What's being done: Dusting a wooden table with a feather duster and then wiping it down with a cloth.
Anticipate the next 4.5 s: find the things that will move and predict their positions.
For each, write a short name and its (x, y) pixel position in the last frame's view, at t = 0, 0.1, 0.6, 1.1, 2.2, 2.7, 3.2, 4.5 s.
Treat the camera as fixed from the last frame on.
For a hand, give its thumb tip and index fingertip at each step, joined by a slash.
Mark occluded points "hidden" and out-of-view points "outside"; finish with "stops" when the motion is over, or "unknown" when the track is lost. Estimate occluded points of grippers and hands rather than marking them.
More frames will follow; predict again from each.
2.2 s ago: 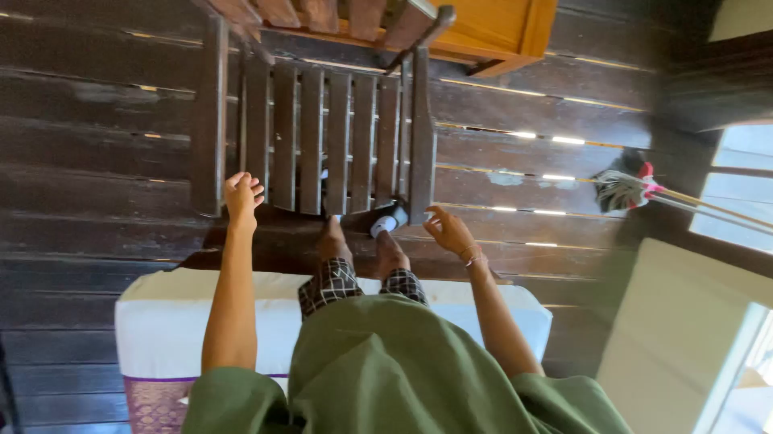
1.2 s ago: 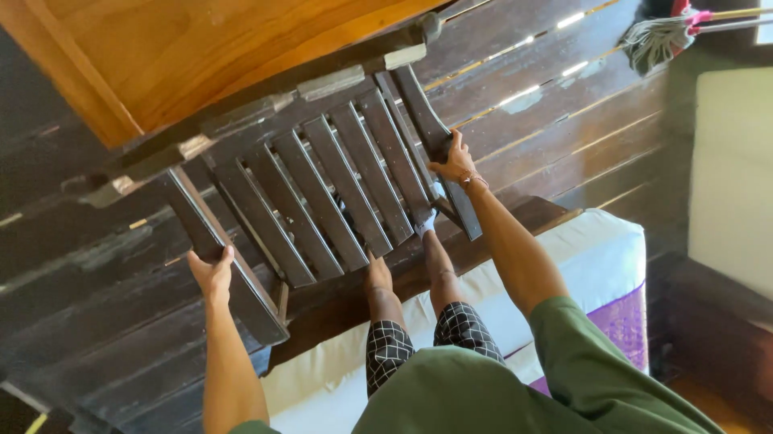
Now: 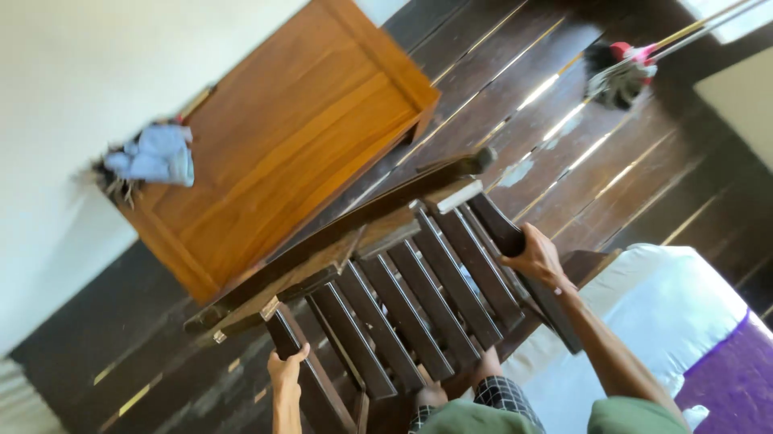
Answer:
dark wooden slatted armchair: (393, 295) (411, 284) (568, 215) (687, 132) (652, 111) (633, 105) (619, 57) (576, 37)
left hand: (306, 349)/(292, 348) (317, 332)/(303, 326) (443, 235)/(421, 237) (581, 99)/(540, 103) (561, 38)/(517, 51) (549, 2)/(526, 34) outside outside
right hand: (506, 258)/(519, 240) (542, 262)/(561, 240) outside outside outside outside outside outside

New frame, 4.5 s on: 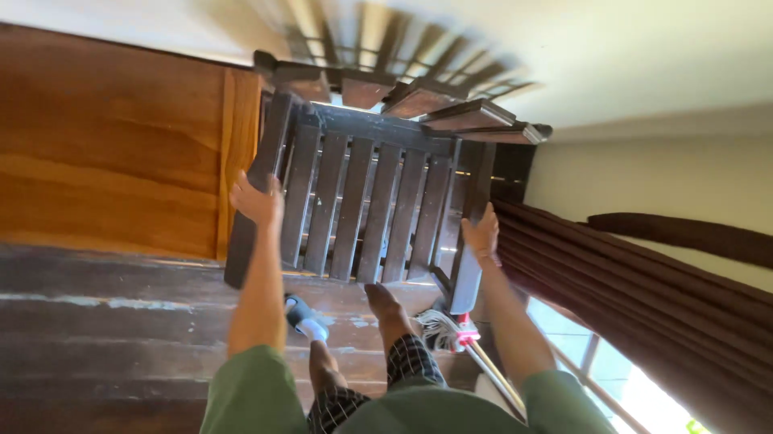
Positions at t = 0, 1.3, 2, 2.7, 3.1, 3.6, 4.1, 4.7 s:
dark wooden slatted armchair: (368, 187) (291, 176) (291, 176) (291, 176) (291, 176) (291, 176) (291, 176) hidden
left hand: (277, 173)/(241, 168) outside outside outside outside outside outside outside
right hand: (462, 221)/(489, 203) (282, 403)/(273, 404) outside outside outside outside outside outside

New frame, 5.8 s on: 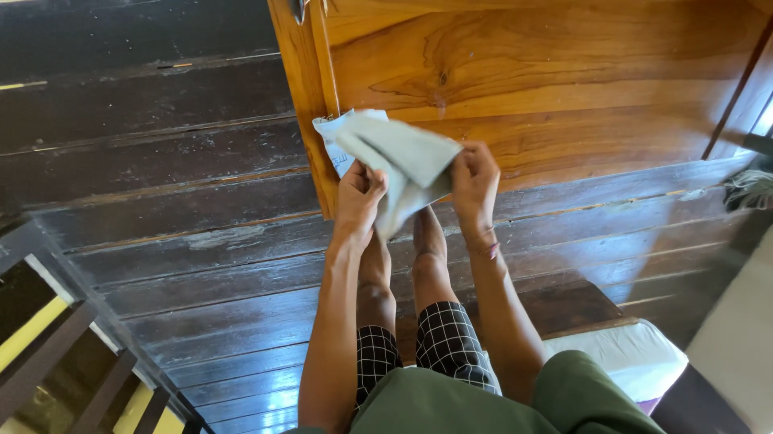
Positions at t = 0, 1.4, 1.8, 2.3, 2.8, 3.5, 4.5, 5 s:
light blue cloth with white tag: (399, 159) (413, 132) (425, 164) (413, 167) (401, 157) (412, 133) (406, 143) (405, 149)
left hand: (383, 170)/(377, 178) (378, 145)/(372, 141) (390, 179)/(386, 174) (373, 158)/(351, 134) (369, 159)/(355, 148) (398, 167)/(395, 152) (394, 187)/(381, 189) (400, 192)/(388, 193)
right hand: (457, 153)/(451, 150) (440, 176)/(445, 166) (466, 202)/(467, 197) (432, 164)/(440, 163) (435, 160)/(444, 148) (454, 128)/(463, 115) (455, 159)/(459, 150) (448, 159)/(467, 146)

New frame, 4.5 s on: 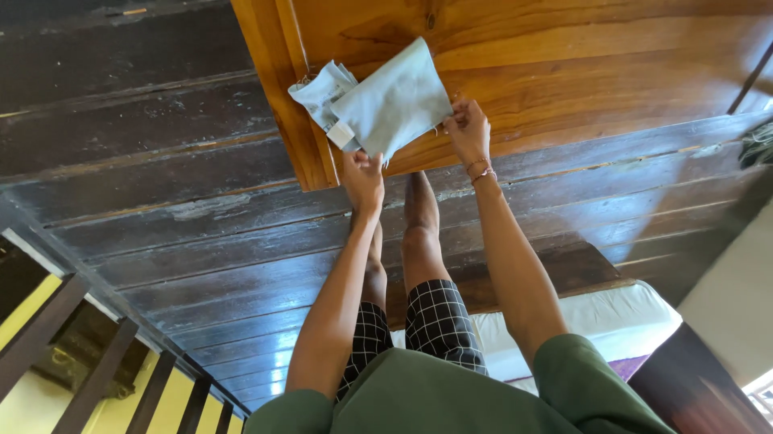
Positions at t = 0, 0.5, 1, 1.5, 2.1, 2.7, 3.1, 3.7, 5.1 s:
light blue cloth: (321, 94) (321, 94) (321, 94) (321, 94) (321, 94) (321, 94) (321, 94) (313, 101) (305, 141)
light blue cloth with white tag: (393, 102) (390, 110) (397, 111) (372, 118) (367, 117) (373, 165) (347, 154) (332, 109) (316, 140)
left hand: (379, 154)/(366, 156) (385, 160)/(372, 162) (374, 95)/(377, 83) (359, 105)/(341, 82) (346, 95)/(330, 80) (369, 163)/(357, 161) (327, 151)/(343, 149) (347, 144)/(332, 114) (323, 150)/(295, 146)
right hand: (447, 120)/(452, 111) (439, 121)/(460, 105) (425, 130)/(435, 121) (355, 178)/(358, 165) (383, 123)/(387, 114) (400, 161)/(391, 147) (364, 147)/(367, 144) (350, 128)/(356, 113) (410, 13)/(402, 22)

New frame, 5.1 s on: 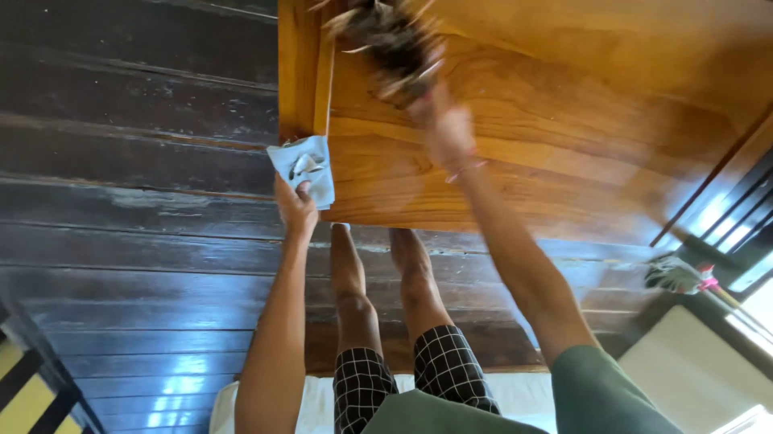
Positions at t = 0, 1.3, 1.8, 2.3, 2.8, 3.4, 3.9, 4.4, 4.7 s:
light blue cloth: (303, 170) (408, 251) (581, 246) (587, 223) (586, 223) (590, 251) (453, 259) (433, 261) (475, 304)
light blue cloth with white tag: (307, 169) (377, 213) (505, 212) (514, 204) (512, 204) (506, 219) (404, 229) (396, 226) (421, 244)
feather duster: (393, 51) (313, 152) (740, 172) (606, 107) (678, 211) (660, 229) (431, 159) (513, 128) (362, 139)
left hand: (311, 180)/(284, 168) (383, 224)/(361, 209) (509, 222)/(490, 200) (511, 214)/(496, 200) (509, 217)/(496, 203) (508, 233)/(500, 215) (411, 238)/(395, 228) (401, 232)/(393, 224) (424, 249)/(411, 235)
right hand: (435, 92)/(426, 96) (418, 213)/(424, 203) (663, 195)/(654, 193) (631, 198)/(629, 192) (605, 262)/(605, 254) (576, 272)/(567, 268) (485, 245)/(485, 243) (476, 214)/(479, 205) (419, 245)/(419, 245)

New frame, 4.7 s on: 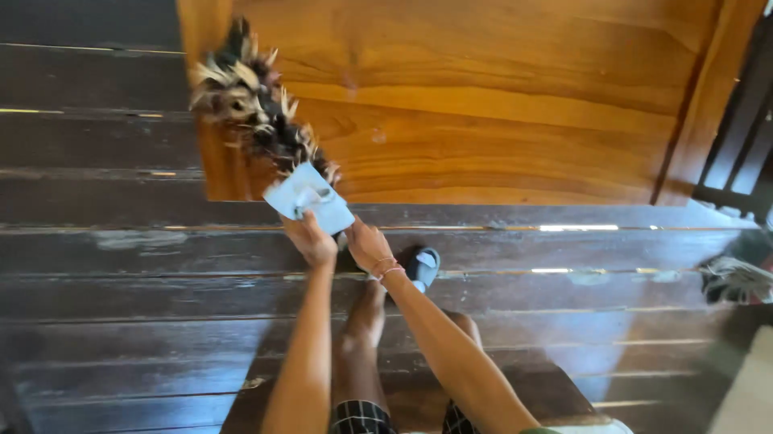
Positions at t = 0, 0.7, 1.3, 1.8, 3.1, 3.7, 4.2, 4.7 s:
light blue cloth: (309, 201) (340, 163) (344, 162) (341, 163) (270, 266) (269, 279) (267, 190) (271, 163)
light blue cloth with white tag: (313, 198) (340, 161) (344, 159) (342, 159) (271, 262) (264, 277) (257, 186) (266, 159)
feather duster: (266, 121) (646, 156) (668, 223) (594, 177) (340, 180) (280, 199) (402, 142) (279, 108)
left hand: (314, 201)/(303, 191) (340, 171)/(340, 162) (344, 172)/(340, 166) (338, 174)/(342, 170) (249, 282)/(260, 257) (269, 285)/(266, 277) (272, 188)/(251, 180) (277, 165)/(266, 161)
right hand: (350, 229)/(353, 232) (576, 223)/(565, 225) (609, 253)/(625, 238) (542, 238)/(545, 228) (351, 240)/(345, 238) (327, 253)/(318, 252) (380, 224)/(380, 197) (366, 177)/(357, 165)

